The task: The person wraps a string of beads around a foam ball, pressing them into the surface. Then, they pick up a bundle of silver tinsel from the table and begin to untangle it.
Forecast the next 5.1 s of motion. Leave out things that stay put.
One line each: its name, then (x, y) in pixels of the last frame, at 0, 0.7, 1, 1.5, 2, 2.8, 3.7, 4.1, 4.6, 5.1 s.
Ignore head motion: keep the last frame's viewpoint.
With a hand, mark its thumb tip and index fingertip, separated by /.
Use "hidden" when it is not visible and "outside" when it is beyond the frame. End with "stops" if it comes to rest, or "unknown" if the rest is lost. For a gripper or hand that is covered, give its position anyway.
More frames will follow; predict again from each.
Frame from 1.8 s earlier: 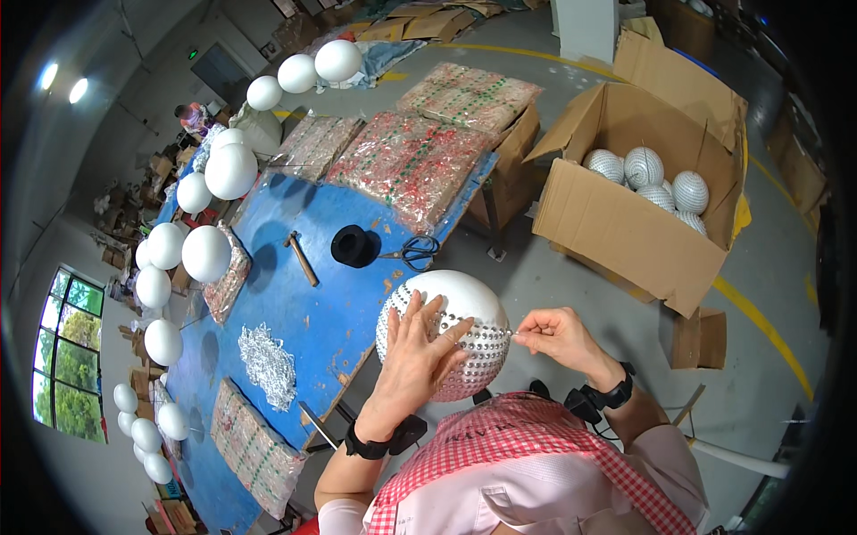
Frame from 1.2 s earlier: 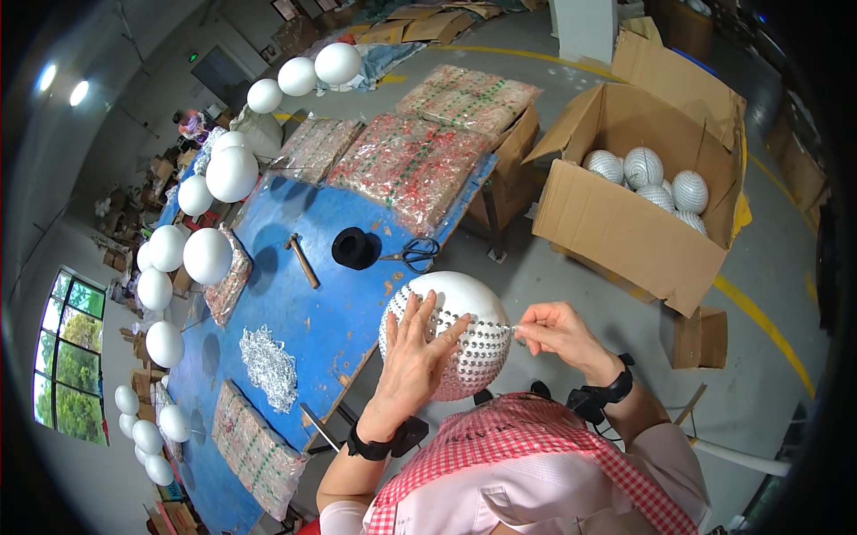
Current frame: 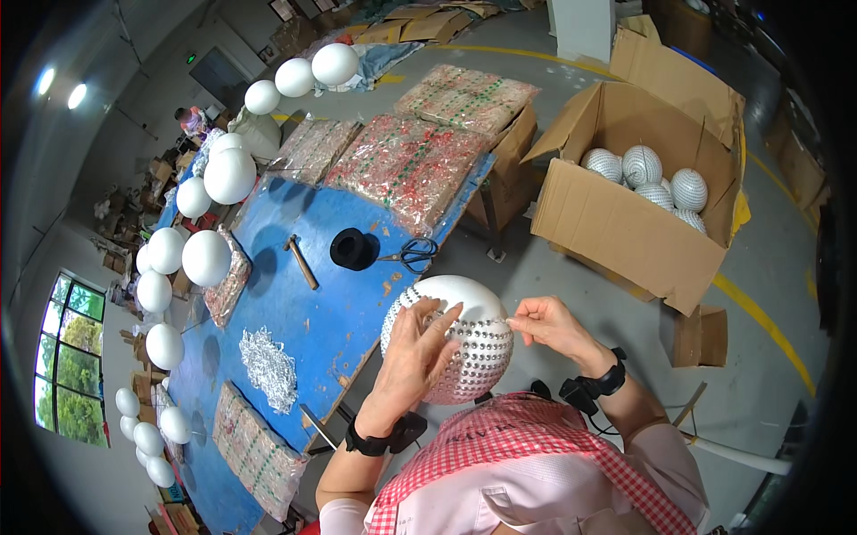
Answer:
string of silver beads: (497, 321) (505, 320) (497, 325) (501, 325) (504, 330) (511, 337) (500, 332) (517, 329) (526, 332) (527, 329)
left hand: (457, 346)/(463, 317) (463, 348)/(470, 319) (454, 343)/(468, 317) (473, 359)/(475, 325) (475, 354)/(485, 327) (475, 357)/(483, 328) (485, 364)/(488, 325) (477, 366)/(486, 336) stops
right hand: (509, 323)/(517, 332) (523, 319)/(527, 331) (510, 324)/(519, 333) (513, 322)/(519, 323) (515, 338)/(519, 346) (529, 343)/(534, 337) (508, 334)/(515, 339) (543, 329)/(535, 325) (559, 324)/(546, 331) (557, 329)/(551, 327)

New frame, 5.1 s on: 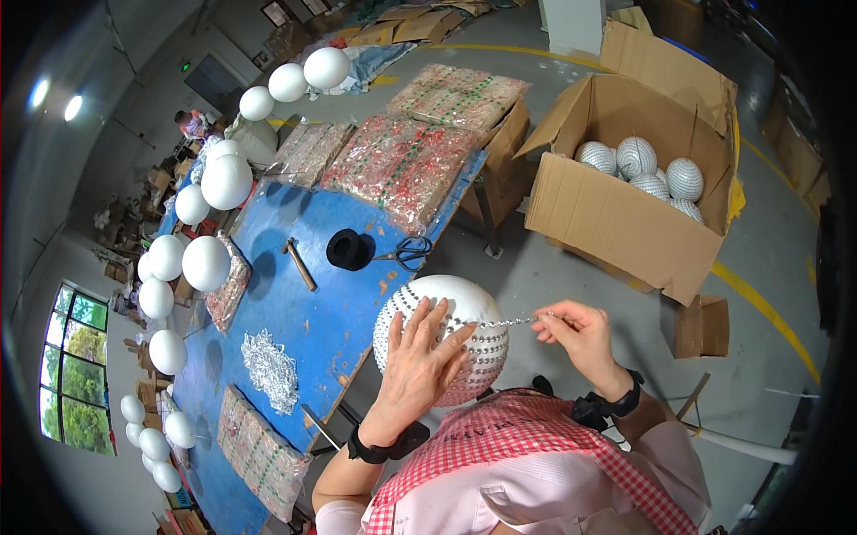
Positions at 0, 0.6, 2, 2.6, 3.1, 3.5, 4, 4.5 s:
string of silver beads: (513, 321) (507, 343) (487, 329) (478, 331) (466, 331) hidden hidden hidden
right hand: (543, 320)/(537, 319) (526, 343)/(528, 348) (497, 328)/(498, 332) (493, 331)/(494, 336) (478, 332)/(484, 329) (505, 320)/(508, 318) (517, 308)/(512, 307) (535, 303)/(524, 299)

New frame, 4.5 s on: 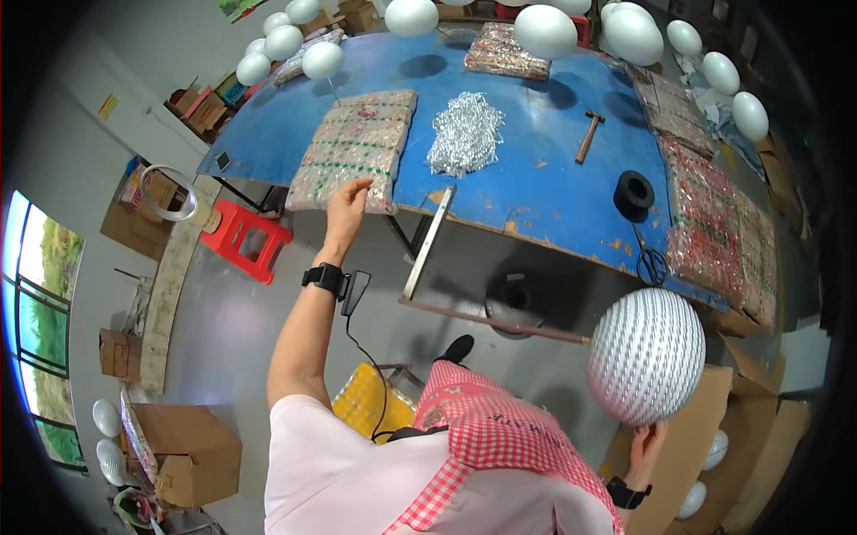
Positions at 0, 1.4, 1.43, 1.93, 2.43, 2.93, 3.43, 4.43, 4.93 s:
bundle of silver tinsel: hidden (419, 87) (416, 81) (331, 67) (193, 209) (516, 478) (549, 449) (492, 468) (464, 481)
left hand: (365, 192)/(370, 183) (411, 87)/(414, 87) (409, 80)/(412, 79) (300, 61)/(303, 45) (113, 223)/(137, 176) (492, 484)/(522, 484) (532, 456)/(561, 449) (490, 464)/(512, 460) (454, 474)/(472, 472)
right hand: (654, 419)/(655, 407) (557, 419)/(548, 419) (556, 419)/(546, 420) (562, 435)/(556, 435) (579, 463)/(572, 465) (561, 488)/(575, 469) (543, 463)/(552, 455) (483, 471)/(501, 465) (463, 490)/(468, 486)

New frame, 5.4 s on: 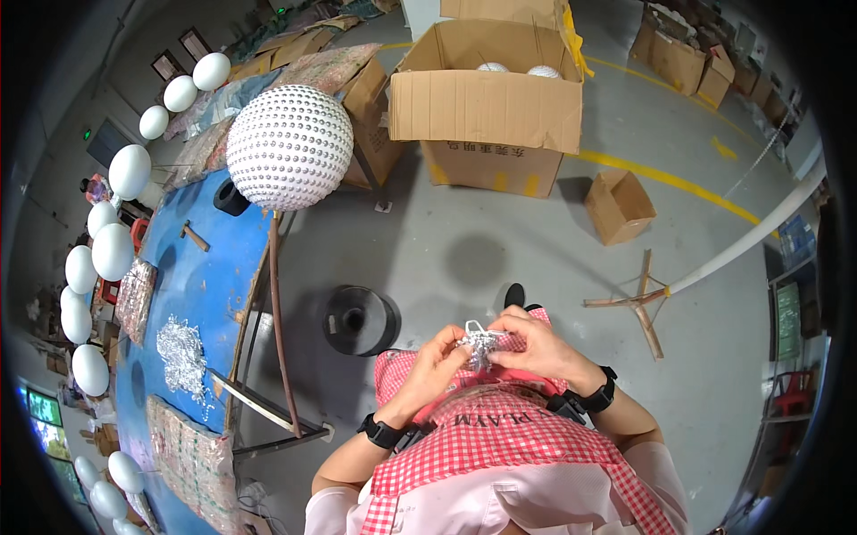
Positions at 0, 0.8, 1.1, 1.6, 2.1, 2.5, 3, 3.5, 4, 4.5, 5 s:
bundle of silver tinsel: (479, 344) (476, 344) (475, 344) (474, 347) (474, 344) (476, 349) (477, 347) (475, 344) (473, 341) (462, 328) (494, 321)
left hand: (470, 347)/(474, 343) (475, 353)/(469, 347) (474, 350)/(468, 346) (478, 356)/(475, 351) (474, 357)/(470, 353) (477, 359)/(477, 351) (471, 361)/(474, 356) (470, 359)/(474, 355) (471, 356)/(470, 350) (464, 340)/(457, 334) (481, 333)/(484, 328)
right hand: (495, 350)/(490, 329) (485, 355)/(473, 329) (487, 353)/(473, 327) (489, 342)/(475, 326) (485, 358)/(471, 330) (488, 358)/(472, 338) (485, 360)/(472, 338) (483, 357)/(470, 335) (478, 352)/(470, 327) (473, 336)/(464, 314) (501, 335)/(488, 308)

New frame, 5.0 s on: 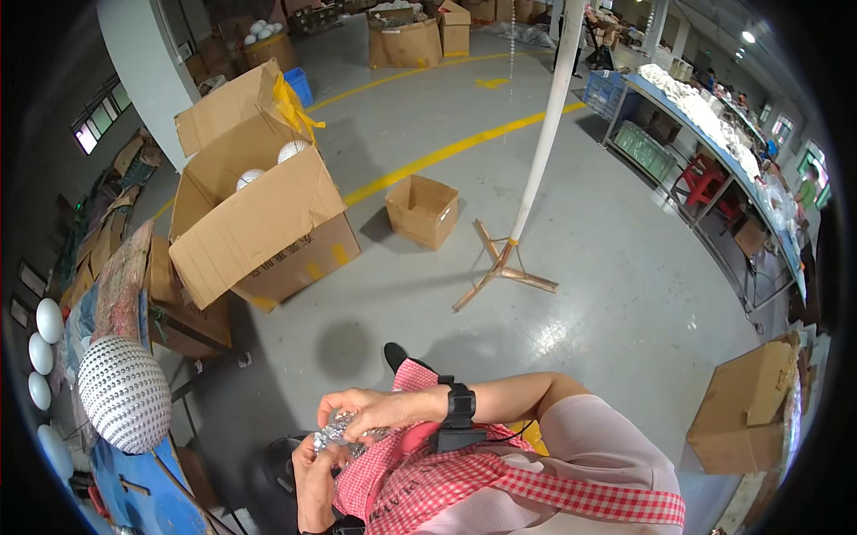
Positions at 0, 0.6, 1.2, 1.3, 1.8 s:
bundle of silver tinsel: (339, 432) (374, 428) (365, 427) (376, 422) (357, 401)
left hand: (338, 447)/(338, 441) (351, 429)/(364, 449) (326, 427)/(319, 415) (318, 423)/(315, 411) (342, 406)/(363, 391)
right hand: (349, 441)/(325, 427) (364, 418)/(373, 425) (352, 407)/(359, 415) (344, 403)/(350, 407) (348, 410)/(352, 406)

